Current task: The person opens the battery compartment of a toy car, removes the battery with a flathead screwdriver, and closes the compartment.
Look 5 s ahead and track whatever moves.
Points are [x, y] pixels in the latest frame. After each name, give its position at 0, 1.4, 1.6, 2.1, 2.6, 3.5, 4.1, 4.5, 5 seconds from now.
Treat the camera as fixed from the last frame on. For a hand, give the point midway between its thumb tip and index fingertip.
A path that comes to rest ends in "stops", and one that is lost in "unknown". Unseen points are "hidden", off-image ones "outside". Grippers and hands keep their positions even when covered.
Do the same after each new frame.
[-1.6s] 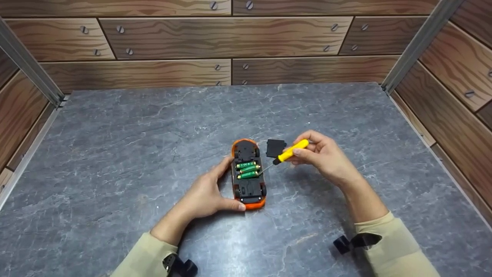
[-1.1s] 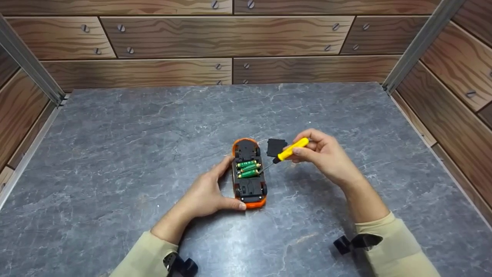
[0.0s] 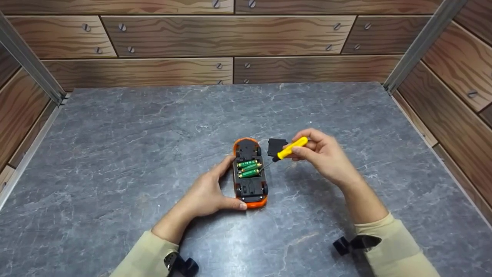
yellow-handled screwdriver: [287, 152] [293, 148] [298, 142] [313, 127] [317, 123] [313, 129] [309, 129] [308, 130] [305, 132]
right hand: [298, 149] [304, 146] [311, 141] [325, 128] [329, 125] [325, 131] [319, 132] [319, 132] [316, 136]

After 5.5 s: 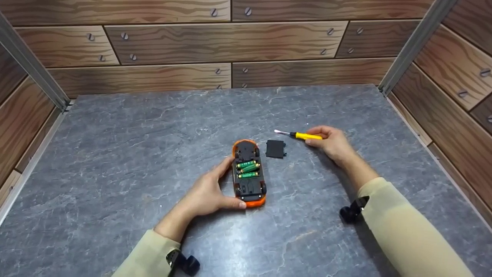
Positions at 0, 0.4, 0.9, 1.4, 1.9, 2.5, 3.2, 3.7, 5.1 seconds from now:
right hand: [311, 141] [311, 142] [311, 142] [311, 142] [308, 137] [282, 150] [269, 160] [268, 160] [279, 171]

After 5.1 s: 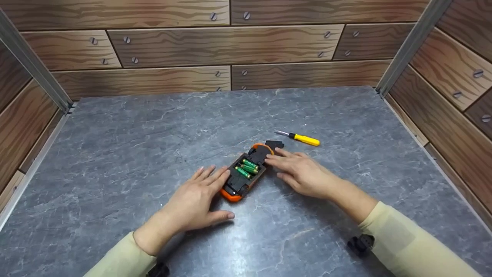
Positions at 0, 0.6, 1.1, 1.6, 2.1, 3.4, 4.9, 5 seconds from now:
left hand: [240, 195] [238, 186] [238, 179] stops
right hand: [278, 171] [280, 181] [281, 186] unknown

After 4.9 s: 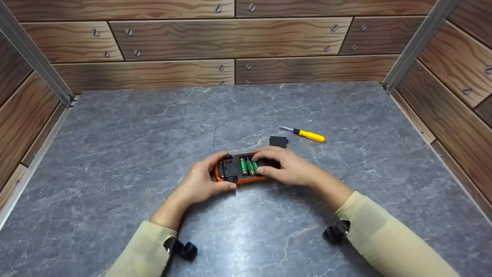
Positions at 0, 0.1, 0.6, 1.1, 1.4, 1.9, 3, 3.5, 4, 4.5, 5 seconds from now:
green AA battery: [254, 165] [255, 166] [256, 166] [255, 166] [255, 166] [255, 166] [280, 153] [298, 151] [303, 153] stops
right hand: [262, 168] [262, 169] [261, 172] [262, 173] [262, 172] [262, 173] [284, 158] [302, 155] [307, 158] stops

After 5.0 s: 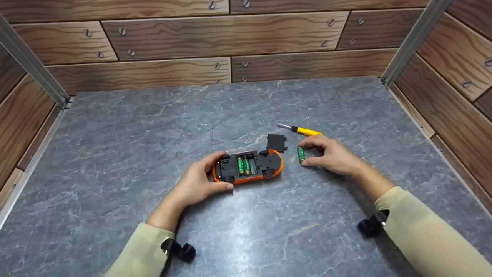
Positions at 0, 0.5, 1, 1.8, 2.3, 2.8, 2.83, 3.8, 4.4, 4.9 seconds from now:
right hand: [305, 158] [305, 158] [305, 158] [293, 149] [262, 162] [255, 167] [255, 167] [253, 170] stops

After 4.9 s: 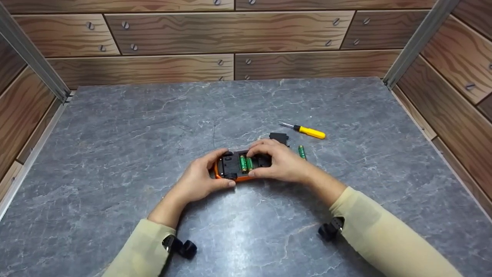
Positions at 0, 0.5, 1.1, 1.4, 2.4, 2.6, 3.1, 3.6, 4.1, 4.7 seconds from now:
green AA battery: [250, 163] [251, 161] [263, 153] [277, 147] [308, 143] [310, 145] [310, 149] stops
right hand: [256, 169] [257, 166] [268, 157] [282, 152] [312, 148] [314, 150] [314, 154] stops

